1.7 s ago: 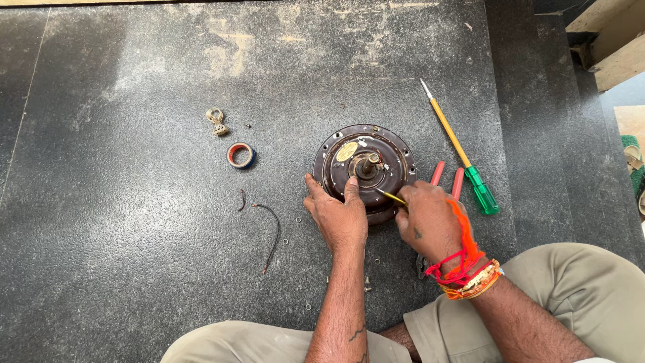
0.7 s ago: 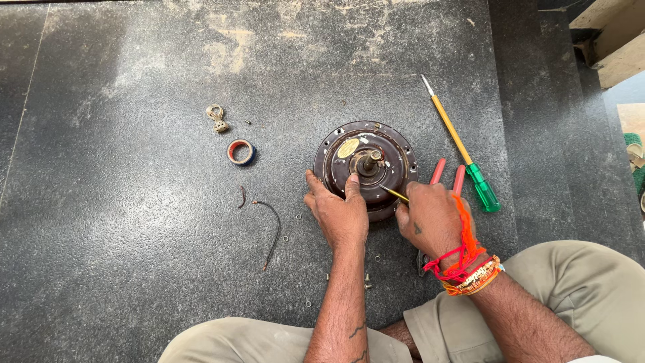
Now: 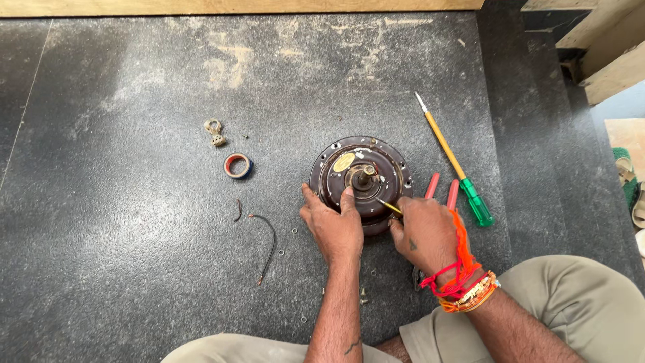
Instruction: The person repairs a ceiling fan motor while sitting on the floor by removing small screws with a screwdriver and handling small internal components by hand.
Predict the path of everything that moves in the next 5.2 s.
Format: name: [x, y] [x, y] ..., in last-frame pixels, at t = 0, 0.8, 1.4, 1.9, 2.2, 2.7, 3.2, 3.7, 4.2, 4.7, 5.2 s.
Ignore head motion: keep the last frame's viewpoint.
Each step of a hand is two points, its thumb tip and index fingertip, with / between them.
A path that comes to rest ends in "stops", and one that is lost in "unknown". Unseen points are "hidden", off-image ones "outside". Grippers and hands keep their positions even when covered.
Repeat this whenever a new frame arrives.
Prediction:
small yellow screwdriver: [395, 209] [423, 216] hidden hidden hidden hidden hidden [402, 223] [403, 224] [404, 226] [442, 200]
left hand: [347, 193]/[299, 190] [346, 193]/[299, 189] [355, 191]/[305, 185] [358, 187]/[308, 180] [357, 189]/[308, 181] [359, 189]/[308, 180] [363, 186]/[312, 178] [364, 185]/[312, 174] [360, 186]/[310, 178] [358, 185]/[310, 175] [318, 195]/[309, 185]
right hand: [393, 223]/[406, 219] [413, 221]/[417, 218] [417, 213]/[419, 211] [415, 217]/[429, 209] [418, 224]/[433, 229] [418, 215]/[444, 211] [412, 215]/[435, 207] [421, 220]/[442, 217] [441, 225]/[436, 203] [421, 221]/[436, 216] [428, 191]/[442, 185]

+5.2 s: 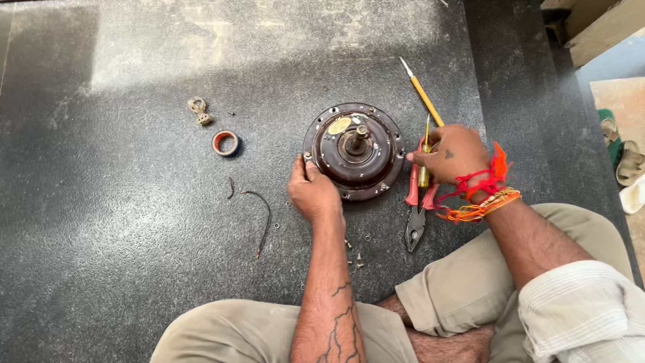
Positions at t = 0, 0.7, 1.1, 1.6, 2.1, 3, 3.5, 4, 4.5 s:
small yellow screwdriver: [424, 159] [398, 208] stops
small metal screw: [349, 245] [349, 245] [349, 245] [349, 245] [356, 220] [371, 167] [367, 170] [369, 162] [375, 170]
tiny metal washer: [368, 237] [368, 237] [368, 237] [368, 237] [369, 214] [370, 166] [365, 170] [368, 162] hidden
left hand: [310, 166]/[302, 159] [308, 162]/[294, 145] [308, 151]/[296, 139] [343, 198]/[340, 187] [343, 250]/[332, 221] [359, 170]/[362, 165] [357, 171]/[355, 162] [358, 165]/[355, 154] [361, 175]/[366, 169]
right hand: [413, 156]/[426, 151] [383, 191]/[406, 208] [401, 173]/[405, 183] [384, 203]/[391, 198] [366, 234]/[365, 228] [376, 169]/[367, 167] [372, 173]/[370, 170] [370, 166]/[366, 151] [370, 171]/[365, 166]

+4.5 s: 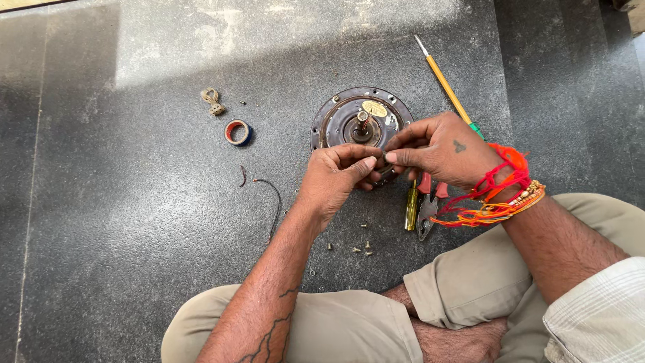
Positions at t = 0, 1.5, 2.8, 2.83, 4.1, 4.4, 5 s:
round brown ceiling fan motor: [363, 136] [354, 145] [356, 151] [357, 155] [352, 165] stops
small metal screw: [385, 157] [386, 182] hidden hidden [389, 225] [390, 228] [391, 230]
left hand: [375, 160]/[381, 152] [338, 158]/[304, 126] [367, 182]/[324, 127] [366, 185]/[323, 130] [358, 210]/[323, 137] stops
right hand: [383, 156]/[379, 149] [393, 183]/[396, 179] [397, 198]/[406, 199] [397, 203]/[406, 203] [394, 239]/[400, 228] [397, 243]/[401, 235] [398, 241]/[417, 239]

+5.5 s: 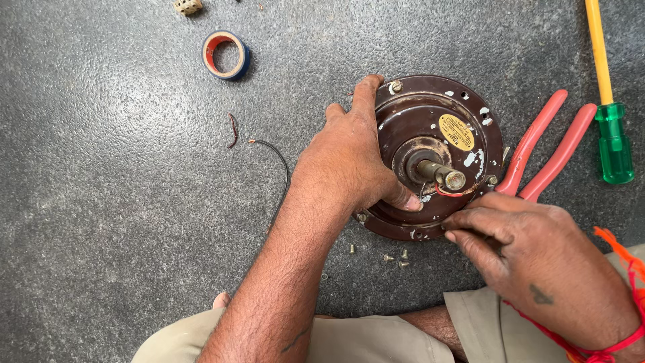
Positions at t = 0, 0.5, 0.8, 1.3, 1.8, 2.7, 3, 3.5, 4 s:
round brown ceiling fan motor: [423, 157] [423, 153] [425, 152] [423, 153] [424, 152] [428, 153] [437, 149] [444, 134] [454, 123]
small metal screw: [444, 231] [452, 231] [457, 236] [450, 230] [452, 226] [464, 219] [469, 216] [482, 187] [499, 186]
left hand: [416, 217]/[374, 75] [416, 213]/[374, 70] [416, 212]/[374, 66] [414, 212]/[370, 67] [418, 213]/[372, 69] [418, 200]/[366, 71] [432, 187]/[358, 63] [441, 168]/[367, 47] [454, 156]/[378, 36]
right hand: [458, 241]/[457, 227] [459, 237]/[467, 232] [470, 242]/[471, 237] [458, 234]/[469, 231] [460, 231]/[472, 225] [463, 238]/[460, 215] [474, 228]/[473, 213] [490, 194]/[494, 184] [508, 193]/[513, 178]

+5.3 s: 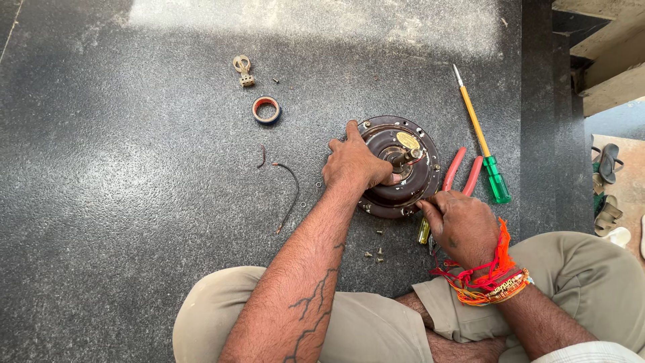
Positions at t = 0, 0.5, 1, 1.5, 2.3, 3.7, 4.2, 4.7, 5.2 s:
round brown ceiling fan motor: [392, 166] [392, 166] [392, 165] [387, 155] [381, 148] [378, 150] stops
small metal screw: hidden [418, 205] [418, 204] [414, 191] [415, 181] [409, 181] [410, 181] stops
left hand: [398, 182]/[351, 122] [396, 180]/[349, 123] [397, 179]/[349, 122] [393, 165]/[334, 114] [384, 159]/[329, 115] [385, 163]/[324, 117] stops
right hand: [419, 206]/[434, 206] [420, 212]/[423, 199] [421, 206]/[424, 197] [416, 195]/[423, 181] [420, 185]/[422, 173] [411, 185]/[422, 182] [410, 188]/[420, 186] [411, 188]/[420, 184] [402, 203]/[420, 201]

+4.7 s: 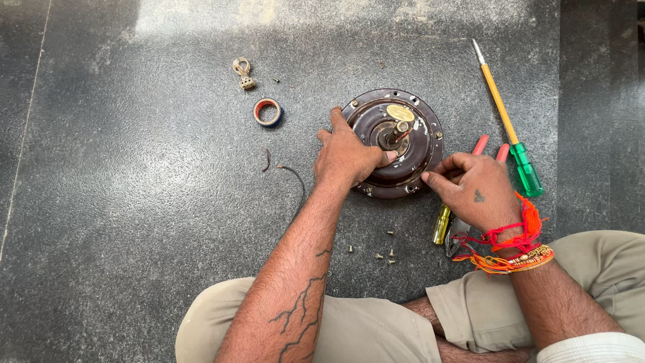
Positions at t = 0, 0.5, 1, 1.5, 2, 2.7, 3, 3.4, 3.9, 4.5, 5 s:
small metal screw: [390, 233] [390, 233] [389, 232] hidden hidden [423, 154] [430, 139] [429, 145] hidden hidden hidden
left hand: [394, 160]/[330, 108] [395, 159]/[331, 107] [393, 158]/[328, 108] [392, 158]/[329, 109] [393, 152]/[328, 104] [380, 127]/[371, 124] [426, 142]/[424, 150] [419, 143]/[423, 149] [400, 151]/[389, 147] [407, 133]/[389, 129] [433, 189]/[399, 185]
right hand: [426, 180]/[438, 174] [417, 195]/[437, 192] [396, 233]/[391, 226] [439, 208]/[442, 204] [334, 286]/[328, 274] [423, 165]/[422, 163] [442, 143]/[435, 145] [436, 145]/[431, 129] [465, 124]/[464, 112] [464, 68]/[457, 56] [441, 120]/[448, 118]

